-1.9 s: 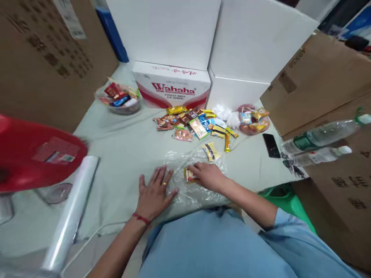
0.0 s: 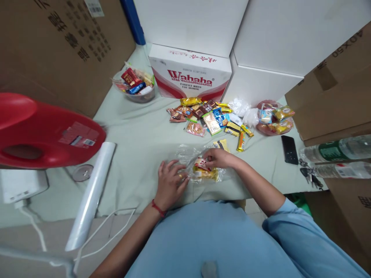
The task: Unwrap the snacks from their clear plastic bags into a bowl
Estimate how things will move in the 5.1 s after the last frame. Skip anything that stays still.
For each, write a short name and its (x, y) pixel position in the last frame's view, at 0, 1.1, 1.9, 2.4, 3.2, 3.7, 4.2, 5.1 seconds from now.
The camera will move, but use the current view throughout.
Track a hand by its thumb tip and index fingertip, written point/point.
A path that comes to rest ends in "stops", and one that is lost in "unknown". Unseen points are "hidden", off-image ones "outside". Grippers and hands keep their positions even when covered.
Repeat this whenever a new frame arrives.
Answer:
clear plastic wrap sheet: (198, 164) (201, 168) (197, 167) (198, 169) (199, 170) (197, 167) (200, 166) (209, 175)
left hand: (188, 178)/(189, 177) (186, 164)/(186, 166) (198, 177)/(205, 171) (198, 177)/(203, 172) (191, 169)/(192, 162) (178, 167)/(169, 166) (189, 164)/(185, 167) (198, 180)/(208, 170)
right hand: (203, 167)/(205, 163) (200, 172)/(204, 173) (199, 157)/(199, 158) (202, 158)/(200, 158) (198, 187)/(190, 186) (198, 182)/(188, 182) (206, 181)/(190, 184) (225, 177)/(225, 177)

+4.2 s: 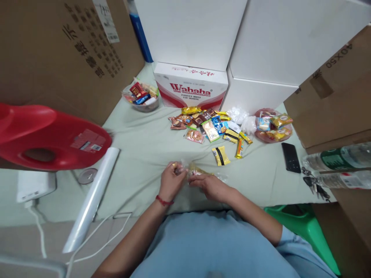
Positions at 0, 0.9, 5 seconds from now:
yellow and red snack packet: (197, 172) (204, 180) (269, 114)
clear plastic wrap sheet: (197, 172) (206, 181) (269, 114)
left hand: (186, 170)/(183, 172) (195, 186)/(205, 177) unknown
right hand: (203, 187)/(187, 190) (222, 184)/(222, 184) (273, 140)/(268, 137)

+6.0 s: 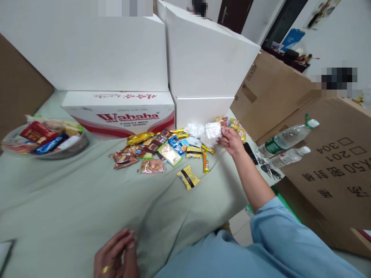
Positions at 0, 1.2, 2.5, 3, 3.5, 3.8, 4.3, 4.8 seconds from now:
clear plastic wrap sheet: (213, 133) (174, 178) (169, 187) (171, 194) (187, 199) (191, 194) (192, 189) (173, 194)
left hand: (133, 241)/(131, 237) (163, 183)/(160, 186) (166, 191)/(166, 195) (159, 200)/(159, 204) (149, 195)/(149, 201) (173, 193)/(175, 199) (160, 197)/(165, 199) (136, 200)/(136, 199)
right hand: (220, 130)/(224, 132) (190, 172)/(192, 174) (172, 197)/(173, 198) (174, 189)/(177, 191) (189, 171)/(194, 174) (188, 174)/(194, 175) (204, 169)/(207, 170) (200, 167)/(204, 169)

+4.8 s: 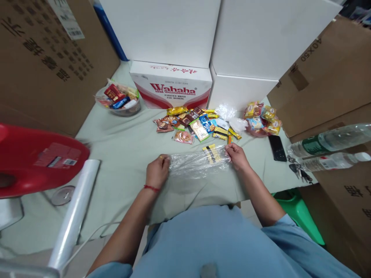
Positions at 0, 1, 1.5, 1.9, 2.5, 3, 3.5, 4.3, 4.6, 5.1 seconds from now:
clear plastic wrap sheet: (197, 163) (211, 155) (205, 156) (193, 160) (193, 167) (201, 176) (195, 178) (193, 180) stops
green-edged cracker packet: (199, 129) (199, 129) (199, 129) (199, 129) (199, 129) (199, 129) (199, 129) (199, 129) (197, 132) (192, 169)
left hand: (169, 158)/(169, 158) (190, 165)/(191, 167) (191, 165)/(192, 168) (169, 160)/(166, 165) (179, 163)/(170, 151) (175, 157)/(178, 164) (168, 159)/(166, 159) (179, 189)/(180, 171) (178, 189)/(180, 172) (180, 187)/(178, 166)
right hand: (225, 146)/(227, 149) (237, 150)/(236, 153) (201, 166)/(203, 168) (214, 164)/(216, 166) (212, 166)/(215, 168) (226, 171)/(224, 167) (222, 149)/(222, 146) (215, 141)/(214, 141) (197, 137)/(202, 132) (197, 173)/(193, 169)

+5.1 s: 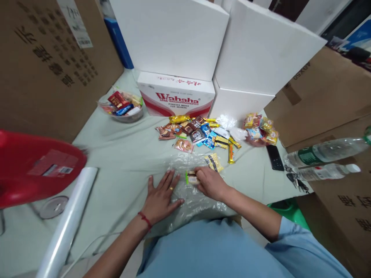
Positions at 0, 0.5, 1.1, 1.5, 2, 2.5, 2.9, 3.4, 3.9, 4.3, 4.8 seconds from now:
green-edged cracker packet: (194, 178) (193, 186) (196, 187) (200, 186) (200, 186) (200, 186) (200, 186) (193, 190) (203, 183) (193, 188) (198, 184)
green-edged cracker packet: (182, 135) (182, 135) (182, 135) (182, 135) (187, 126) (194, 142) (203, 160) (193, 187) (203, 181) (193, 186) (198, 181)
left hand: (181, 197)/(180, 175) (157, 194)/(164, 173) (179, 185)/(182, 170) (180, 185)/(182, 171) (180, 185)/(181, 171) (179, 185)/(181, 171) (180, 185)/(181, 171) (180, 185)/(181, 171) (180, 185)/(181, 170) (175, 185)/(178, 170) (161, 218)/(175, 201)
right hand: (200, 183)/(195, 178) (199, 190)/(196, 188) (201, 192)/(200, 187) (189, 138)/(185, 135) (184, 130)/(189, 131) unknown

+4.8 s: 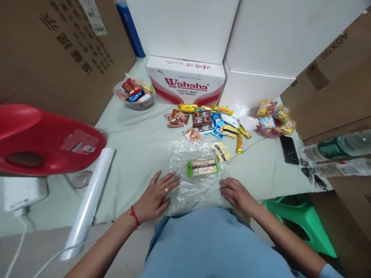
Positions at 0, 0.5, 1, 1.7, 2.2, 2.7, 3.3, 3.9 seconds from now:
clear plastic wrap sheet: (197, 176) (198, 159) (195, 156) (196, 166) (197, 166) (203, 163) (206, 162) (202, 161)
green-edged cracker packet: (203, 170) (203, 170) (203, 170) (198, 167) (200, 167) (206, 162) (205, 162) (202, 159)
green-edged cracker packet: (203, 167) (203, 167) (203, 167) (198, 164) (200, 164) (205, 160) (205, 160) (203, 156)
left hand: (169, 197)/(182, 184) (174, 164)/(172, 167) (179, 177)/(188, 169) (175, 168)/(184, 164) (182, 165)/(182, 164) (206, 172)/(207, 166) (202, 175)/(208, 165) (189, 178)/(195, 162)
right hand: (224, 195)/(219, 193) (224, 159)/(222, 160) (202, 148)/(203, 137) (207, 172)/(197, 169) (206, 173)/(197, 170) (209, 175)/(204, 175) (221, 159)/(221, 160) (200, 173)/(196, 161)

